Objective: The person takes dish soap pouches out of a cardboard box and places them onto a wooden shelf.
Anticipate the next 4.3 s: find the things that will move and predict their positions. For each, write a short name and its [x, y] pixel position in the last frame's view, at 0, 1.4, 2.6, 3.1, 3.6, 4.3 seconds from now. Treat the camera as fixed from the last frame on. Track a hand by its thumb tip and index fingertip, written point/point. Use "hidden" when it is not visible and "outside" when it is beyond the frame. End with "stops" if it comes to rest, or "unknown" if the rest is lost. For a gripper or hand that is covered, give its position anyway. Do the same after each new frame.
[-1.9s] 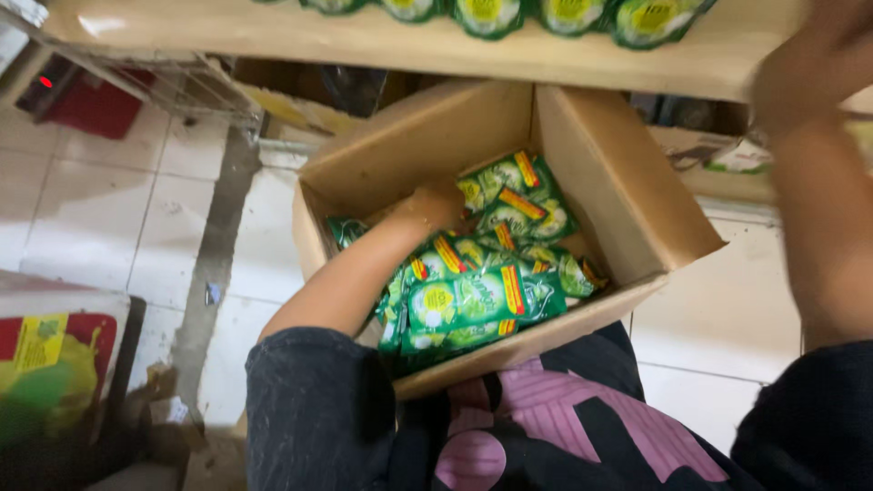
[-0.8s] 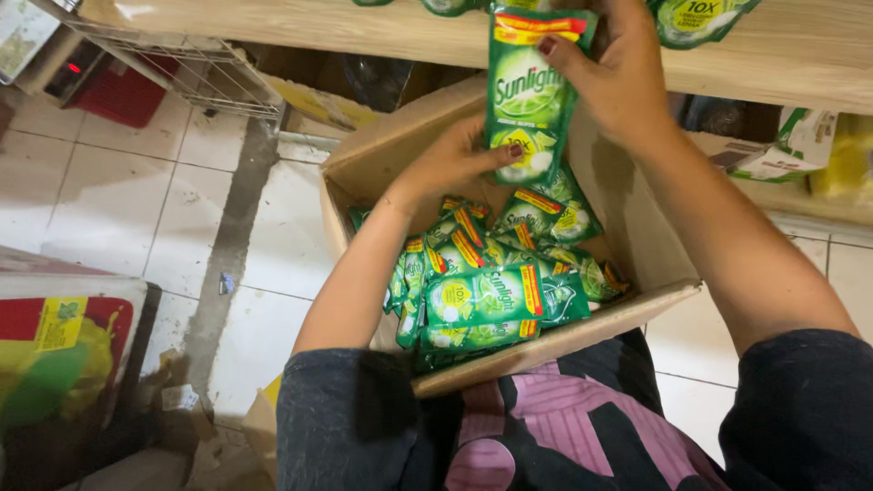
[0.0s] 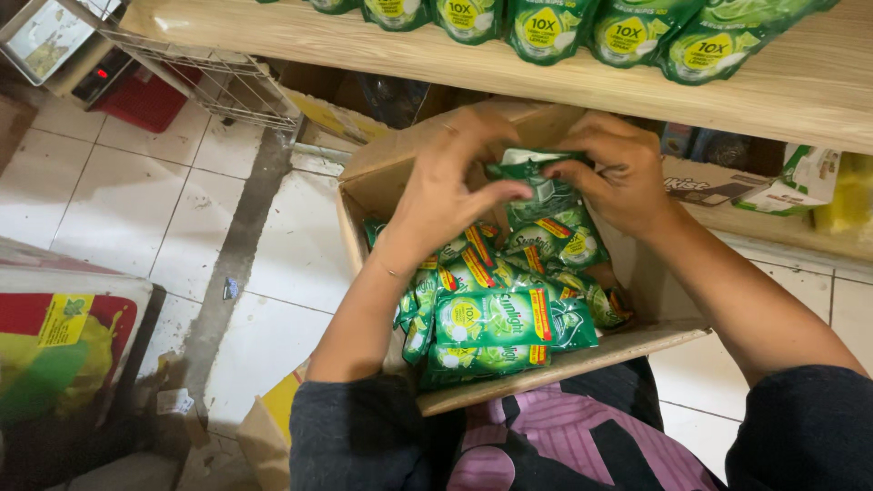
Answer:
green Sunlight dish soap pouch: [536, 187] [538, 197] [614, 226] outside [835, 14] [835, 14]
left hand: [519, 181]/[499, 145] [530, 182]/[511, 171] [600, 261]/[610, 215] [575, 260]/[590, 233] [492, 285]/[501, 255] [489, 246]/[474, 229]
right hand: [551, 167]/[554, 155] [558, 180]/[570, 167] [682, 196]/[679, 190] outside outside [515, 241]/[507, 230]

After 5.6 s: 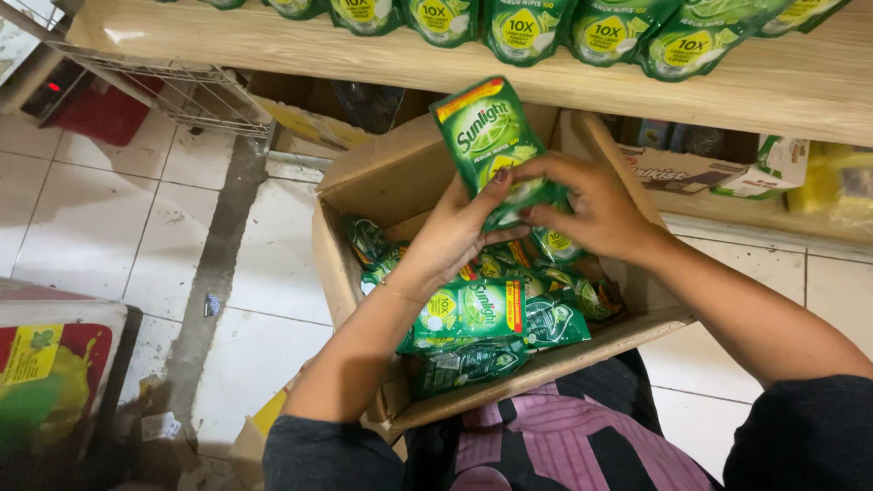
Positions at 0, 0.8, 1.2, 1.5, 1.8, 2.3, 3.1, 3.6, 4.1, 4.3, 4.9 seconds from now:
green Sunlight dish soap pouch: [492, 150] [530, 220] [527, 211] [536, 212] [535, 200] [545, 203] outside [815, 16] stops
green Sunlight dish soap pouch: hidden hidden hidden hidden hidden hidden hidden hidden [497, 219] [494, 191] [463, 149]
left hand: [505, 182]/[509, 165] [498, 207]/[510, 198] [516, 218]/[498, 201] [518, 216]/[507, 201] [477, 197]/[479, 191] [552, 260]/[551, 228] [510, 292]/[518, 259] [507, 313]/[511, 279] [478, 187]/[470, 178] [454, 147]/[444, 151] [465, 153]/[490, 151]
right hand: [526, 212]/[514, 175] [550, 209]/[548, 178] [548, 210]/[559, 200] [549, 209]/[558, 190] [562, 202]/[564, 192] [614, 212]/[623, 171] outside [711, 111]/[729, 75] [496, 159]/[474, 165] [519, 134]/[479, 154] [496, 186]/[491, 103]

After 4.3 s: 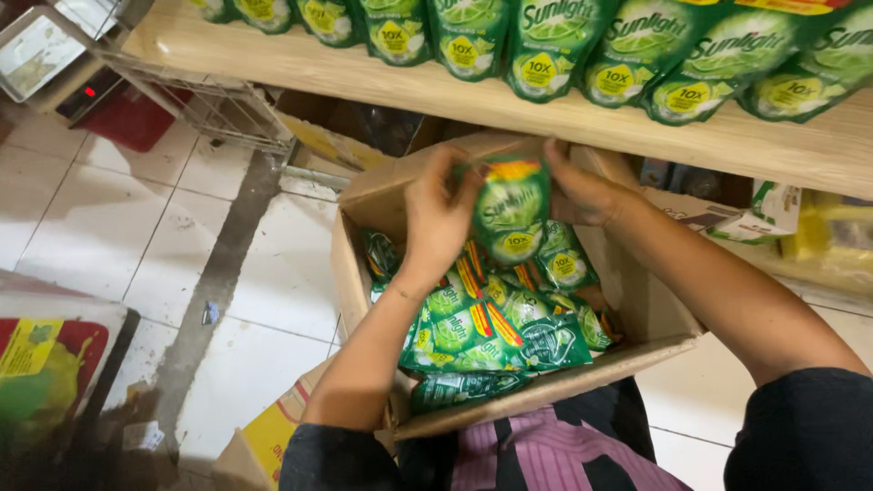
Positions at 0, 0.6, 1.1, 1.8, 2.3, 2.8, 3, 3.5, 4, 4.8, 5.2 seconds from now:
green Sunlight dish soap pouch: [513, 211] [484, 169] [511, 170] [519, 224] [519, 223] [521, 191] [565, 214] [861, 98] [815, 73] [812, 77] [810, 79]
left hand: [480, 167]/[469, 170] [486, 173]/[510, 173] [511, 224]/[488, 184] [514, 213]/[502, 207] [502, 203]/[487, 186] [531, 220]/[544, 204] [583, 269]/[579, 240] [713, 198]/[736, 172] [728, 189]/[770, 138] [455, 231]/[440, 228] [486, 230]/[491, 203]
right hand: [539, 159]/[498, 175] [517, 207]/[516, 128] [533, 190]/[514, 174] [545, 214]/[544, 197] [544, 203]/[545, 183] [573, 275]/[569, 239] [630, 252]/[637, 204] outside [820, 116]/outside [474, 244]/[470, 230] [489, 193]/[491, 180]

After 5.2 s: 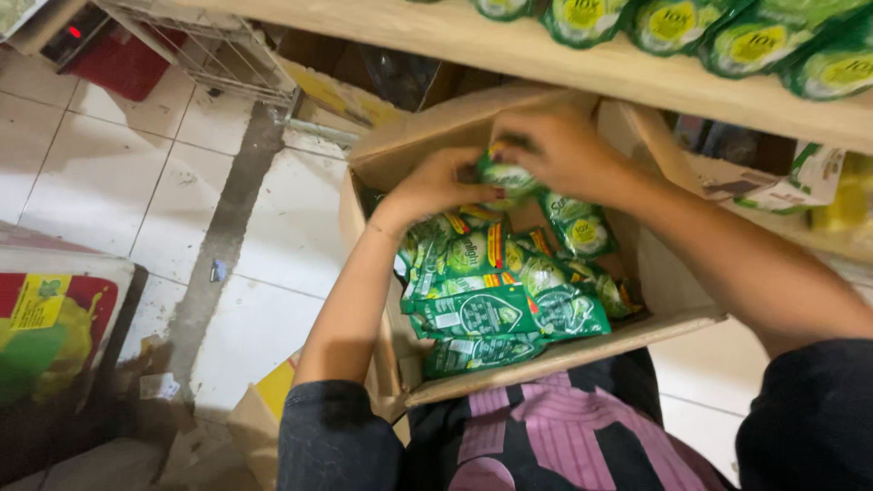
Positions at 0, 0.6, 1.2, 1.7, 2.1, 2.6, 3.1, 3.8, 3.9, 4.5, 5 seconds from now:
green Sunlight dish soap pouch: [507, 173] [479, 127] [512, 119] [527, 136] [485, 140] outside outside hidden hidden hidden hidden
green Sunlight dish soap pouch: [578, 222] [578, 222] [578, 222] [578, 222] [578, 222] [578, 222] [578, 222] [578, 222] [578, 222] [575, 236] [589, 179]
left hand: [498, 202]/[504, 173] [470, 137]/[512, 137] [524, 190]/[480, 123] [502, 194]/[508, 154] [499, 179]/[482, 137] [814, 247]/[845, 147] outside [552, 188]/[555, 152] [490, 222]/[478, 196] [485, 240]/[475, 217] [585, 230]/[591, 206]
right hand: [503, 162]/[505, 147] [531, 211]/[533, 107] [538, 184]/[518, 147] [552, 186]/[517, 169] [543, 236]/[524, 169] outside outside outside [786, 124]/[822, 98] [516, 224]/[512, 203] [616, 144]/[634, 123]

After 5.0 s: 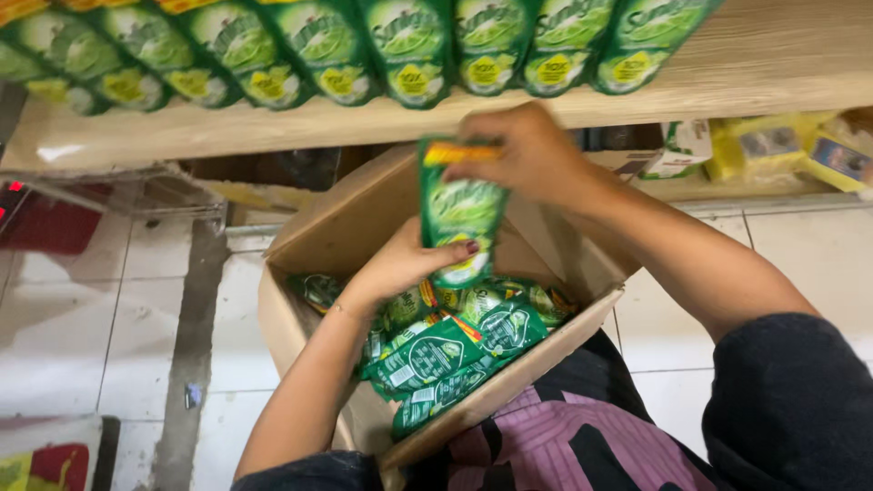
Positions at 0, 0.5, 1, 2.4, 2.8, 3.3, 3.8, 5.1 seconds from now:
green Sunlight dish soap pouch: [461, 211] [404, 178] [406, 192] [530, 223] [479, 169] [489, 224] [584, 245] hidden
left hand: [466, 256]/[471, 232] [417, 215]/[434, 196] [458, 238]/[452, 205] [517, 291]/[509, 238] [483, 262]/[499, 222] [437, 252]/[475, 243] [531, 285]/[525, 243] [440, 302]/[435, 267]
right hand: [457, 183]/[467, 162] [472, 268]/[452, 188] [493, 233]/[467, 196] [548, 243]/[547, 174] [526, 258]/[508, 195] [531, 248]/[498, 230] [611, 236]/[606, 210] unknown

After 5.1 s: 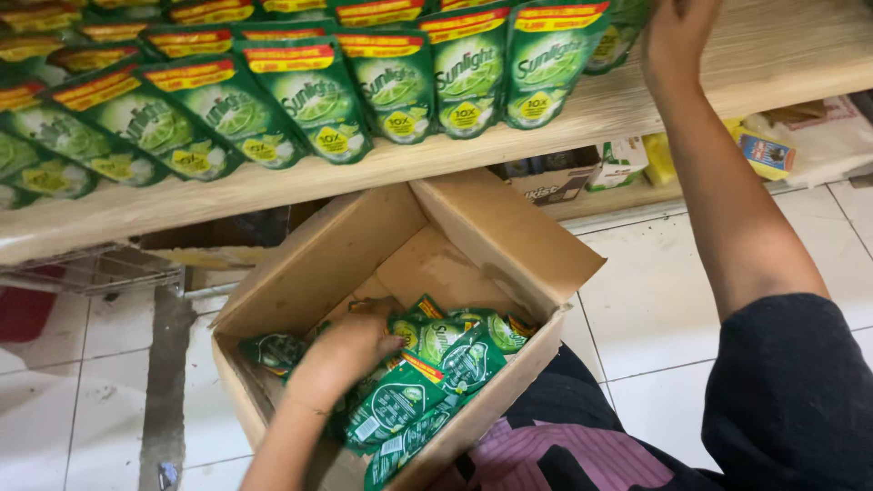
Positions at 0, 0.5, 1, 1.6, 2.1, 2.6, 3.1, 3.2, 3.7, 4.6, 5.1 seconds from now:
green Sunlight dish soap pouch: hidden hidden [312, 322] [241, 280] [352, 246] [281, 226] [310, 247] [326, 241] [362, 280] [487, 247] [646, 34]
left hand: [397, 346]/[391, 309] [346, 339]/[348, 321] [277, 295]/[276, 272] [308, 314]/[268, 278] [380, 301]/[377, 274] [316, 272]/[306, 244] [361, 293]/[326, 255] [353, 287]/[317, 248] [328, 286]/[362, 257] [451, 317]/[452, 291] [428, 324]/[431, 293]

